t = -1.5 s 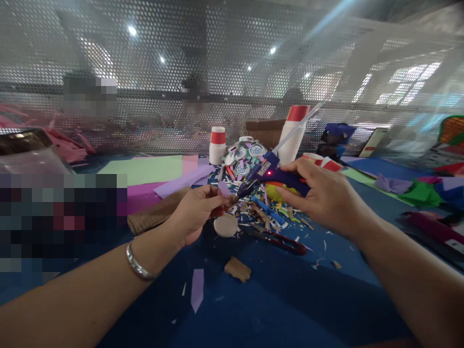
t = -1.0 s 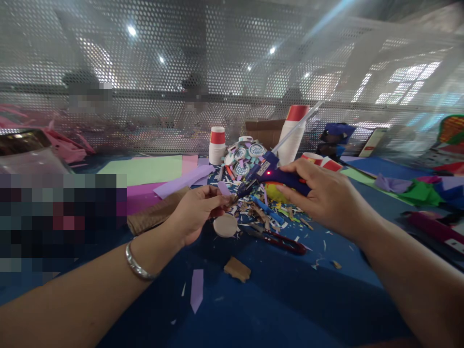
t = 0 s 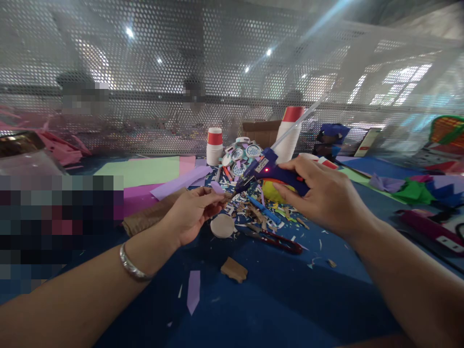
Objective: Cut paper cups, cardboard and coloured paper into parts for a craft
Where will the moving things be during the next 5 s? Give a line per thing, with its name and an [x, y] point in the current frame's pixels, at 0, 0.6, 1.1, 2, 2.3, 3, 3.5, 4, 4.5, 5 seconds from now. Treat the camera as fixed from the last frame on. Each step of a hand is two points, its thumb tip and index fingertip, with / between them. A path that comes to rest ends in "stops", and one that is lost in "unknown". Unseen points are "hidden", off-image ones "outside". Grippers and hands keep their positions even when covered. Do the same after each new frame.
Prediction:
blue hot glue gun: [271, 170] [313, 151] [299, 173] stops
right hand: [278, 185]/[278, 172] [312, 162]/[322, 149] [298, 175]/[302, 166] [193, 302]/[190, 278] [210, 272]/[203, 276] [208, 294]/[204, 296] [213, 290]/[209, 289] [215, 293]/[211, 290] [215, 293]/[211, 290] [218, 288]/[214, 289]

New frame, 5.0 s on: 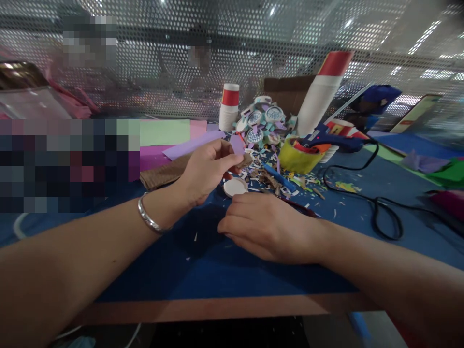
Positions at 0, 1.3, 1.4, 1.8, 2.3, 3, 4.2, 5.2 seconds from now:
small cardboard piece with purple paper strip: [240, 151] [244, 144] [230, 154] [217, 172] stops
lilac paper sheet: [190, 146] [190, 146] [190, 146] [190, 146] [191, 145] [204, 118] [207, 128] [199, 126]
red-handled scissors: [300, 209] [300, 209] [300, 209] [300, 209] [300, 209] [300, 209] [288, 160] [275, 138]
left hand: [244, 157]/[237, 158] [249, 171]/[242, 166] [239, 178]/[235, 166] [186, 138]/[180, 132] [191, 149]/[175, 140] [196, 113]/[189, 109] [228, 134]/[230, 115] [232, 117]/[234, 109]
right hand: [230, 234]/[225, 235] [263, 169]/[259, 175] [263, 168]/[259, 175] [264, 169]/[258, 175] [263, 168]/[258, 174] [264, 164]/[259, 169] [280, 161]/[291, 169] [273, 138]/[278, 165]

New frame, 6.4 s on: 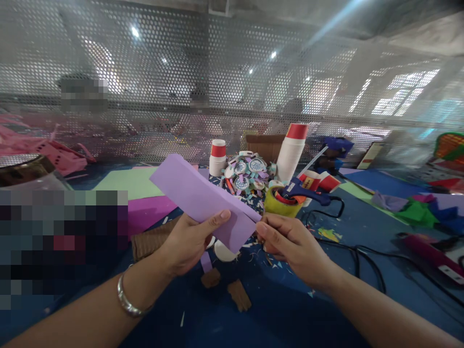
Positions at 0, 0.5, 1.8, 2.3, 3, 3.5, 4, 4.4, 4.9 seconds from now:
lilac paper sheet: [205, 200] [210, 208] [221, 221] [220, 221] [215, 211] [195, 195] [198, 202] [218, 226] [219, 230]
red-handled scissors: [257, 224] [256, 225] [251, 225] [250, 224] [249, 222] [258, 229] [260, 237] [252, 248] [249, 251]
left hand: [230, 210]/[228, 199] [234, 215]/[236, 210] [246, 234]/[249, 225] [247, 236]/[250, 225] [243, 227]/[243, 215] [211, 217]/[214, 208] [202, 221]/[207, 230] [216, 247]/[227, 245] [220, 254]/[233, 249]
right hand: [257, 224]/[266, 243] [254, 224]/[268, 243] [252, 228]/[261, 247] [253, 227]/[260, 246] [252, 226]/[258, 241] [259, 232]/[268, 249] [265, 237]/[272, 256] [255, 247]/[264, 263] [251, 254]/[263, 271]

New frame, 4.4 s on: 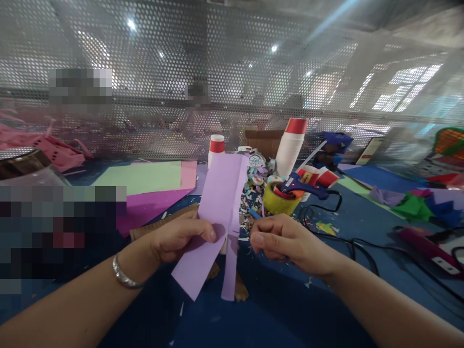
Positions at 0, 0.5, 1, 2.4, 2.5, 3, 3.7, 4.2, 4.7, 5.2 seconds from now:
lilac paper sheet: [215, 218] [216, 222] [219, 226] [219, 206] [217, 205] [183, 193] [193, 195] stops
red-handled scissors: [249, 240] [247, 242] [247, 240] [261, 213] [259, 214] [263, 216] [260, 228] [258, 222] [252, 219] [254, 219]
short lilac paper strip: hidden hidden hidden [244, 234] [246, 234] [248, 234] [234, 238] [229, 208] [222, 210] [227, 211]
left hand: [214, 239]/[225, 238] [217, 246]/[230, 241] [220, 243]/[232, 236] [229, 204]/[235, 209] [231, 206]/[236, 209] [194, 190]/[187, 186] [239, 220]/[241, 231] [235, 218]/[226, 212] [229, 209]/[222, 210] [232, 211]/[223, 212]
right hand: [252, 238]/[261, 254] [248, 245]/[259, 262] [247, 244]/[263, 261] [245, 221]/[253, 223] [244, 223]/[252, 224] [247, 220]/[254, 225] [243, 232]/[250, 236] [243, 226]/[250, 231] [244, 222]/[249, 233] [246, 222]/[253, 233]

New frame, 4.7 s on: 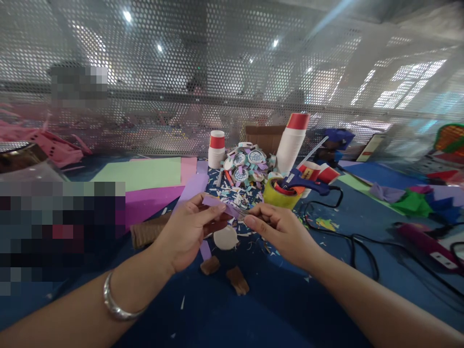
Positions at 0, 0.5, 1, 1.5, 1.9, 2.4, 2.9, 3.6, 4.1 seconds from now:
short lilac paper strip: [222, 205] [227, 206] [229, 211] [231, 210] [230, 212] [226, 210] [224, 205] [229, 217] [236, 223]
left hand: [229, 204]/[222, 205] [232, 206]/[224, 207] [235, 209]/[225, 213] [233, 205]/[228, 208] [233, 206]/[230, 212] [232, 210]/[225, 203] [229, 206]/[219, 198] [237, 216]/[218, 204] [242, 224]/[232, 215]
right hand: [244, 217]/[250, 229] [246, 217]/[253, 229] [248, 216]/[255, 231] [249, 215]/[259, 233] [249, 218]/[263, 235] [252, 212]/[262, 230] [250, 211]/[261, 231] [251, 212]/[263, 234] [245, 221]/[255, 228]

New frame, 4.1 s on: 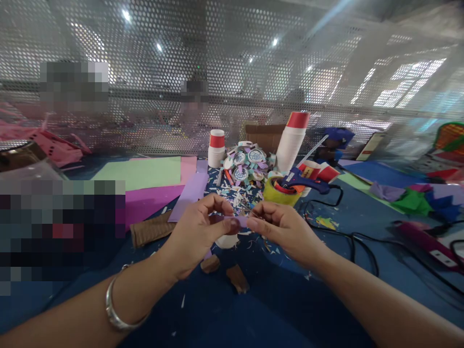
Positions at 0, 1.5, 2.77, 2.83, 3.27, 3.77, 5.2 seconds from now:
small cardboard piece with purple paper strip: [210, 261] [210, 261] [210, 261] [210, 261] [210, 261] [212, 259] [232, 232]
red-handled scissors: [252, 216] [248, 220] [256, 228] [256, 228] [256, 234] [256, 243] hidden
short lilac paper strip: [236, 221] [231, 210] [237, 225] [237, 224] [248, 236] [249, 228] [241, 242]
left hand: [242, 222]/[232, 213] [243, 215]/[231, 210] [235, 217]/[231, 213] [233, 216]/[231, 214] [247, 226]/[244, 226] [222, 270]/[221, 268] [241, 248]/[241, 246]
right hand: [245, 219]/[255, 227] [250, 217]/[254, 235] [255, 229]/[260, 230] [258, 226]/[263, 229] [248, 233]/[252, 241] [254, 229]/[259, 235] [250, 258]/[245, 257]

